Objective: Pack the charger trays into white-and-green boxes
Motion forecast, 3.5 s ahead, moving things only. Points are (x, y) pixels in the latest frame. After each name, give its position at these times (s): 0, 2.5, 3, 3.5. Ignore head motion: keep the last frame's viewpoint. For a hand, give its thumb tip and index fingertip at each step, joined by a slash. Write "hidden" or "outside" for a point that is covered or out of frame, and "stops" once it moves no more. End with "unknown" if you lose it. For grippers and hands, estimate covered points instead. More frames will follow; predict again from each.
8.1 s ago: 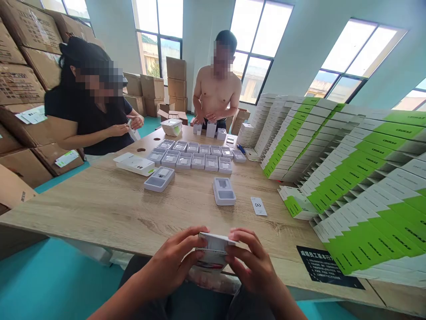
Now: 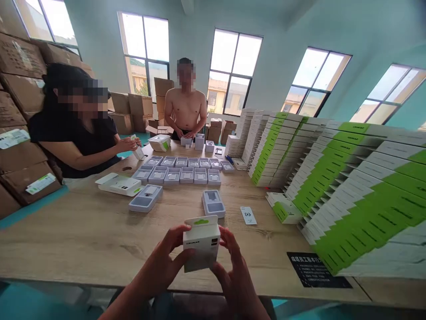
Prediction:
white-and-green box: (201, 244) (287, 207) stops
plastic tray with charger: (146, 197) (146, 197) (146, 197) (161, 206)
left hand: (191, 246)/(189, 230) (186, 256)/(192, 249) unknown
right hand: (214, 262)/(222, 233) (256, 220)/(256, 217) (256, 219)/(254, 219) (231, 223)/(231, 218)

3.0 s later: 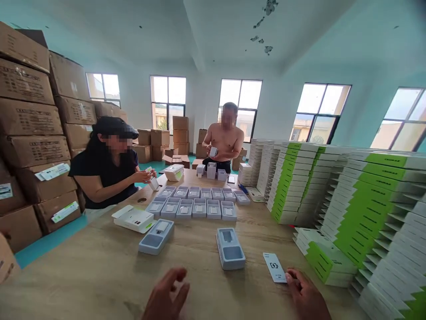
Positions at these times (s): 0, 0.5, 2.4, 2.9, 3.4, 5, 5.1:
white-and-green box: hidden hidden hidden (145, 211) (145, 211) (151, 233) (145, 271)
plastic tray with charger: (156, 236) (174, 246) hidden hidden (195, 268) (203, 248) (203, 248)
white instruction leaflet: (275, 268) (275, 268) (275, 268) (275, 268) (275, 268) (287, 252) (284, 255)
right hand: (287, 272)/(285, 271) (256, 278)/(254, 269) (172, 311)/outside outside unknown

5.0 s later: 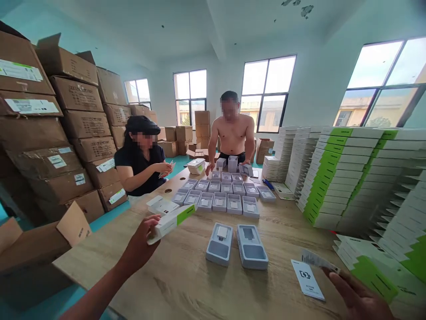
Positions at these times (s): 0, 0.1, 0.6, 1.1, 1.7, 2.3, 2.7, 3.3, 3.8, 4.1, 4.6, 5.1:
white-and-green box: (172, 221) (167, 254) (178, 271) outside outside outside outside outside outside outside stops
plastic tray with charger: (220, 243) (220, 243) (220, 243) (220, 243) (218, 249) outside hidden hidden hidden hidden hidden hidden
white instruction leaflet: (319, 261) (316, 264) (250, 301) outside hidden hidden hidden hidden hidden hidden hidden hidden
left hand: (158, 233)/(162, 225) (147, 263)/(150, 256) (165, 304)/(170, 253) outside/(193, 304) outside/(185, 295) outside/(192, 290) outside/(211, 313) outside outside outside outside outside
right hand: (328, 271)/(322, 266) (322, 271)/(318, 265) (258, 310)/(257, 307) outside (200, 278)/(210, 263) outside outside/(203, 298) outside outside outside outside outside

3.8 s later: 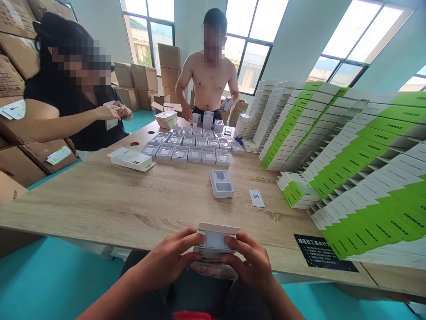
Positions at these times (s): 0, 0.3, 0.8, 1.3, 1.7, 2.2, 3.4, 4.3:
white-and-green box: (216, 243) (216, 245) (215, 244) (216, 244) (217, 244) (216, 245) (211, 225) (211, 222)
left hand: (195, 250)/(206, 240) (191, 245)/(201, 244) (204, 244)/(207, 233) (201, 244)/(215, 239) (197, 249)/(212, 240) (201, 252)/(202, 232) (191, 222)/(195, 207) (196, 211)/(204, 215)
right hand: (226, 257)/(224, 241) (232, 252)/(227, 252) (223, 247)/(224, 241) (229, 256)/(225, 246) (231, 257)/(228, 242) (242, 253)/(242, 238) (229, 227)/(230, 214) (229, 225)/(229, 212)

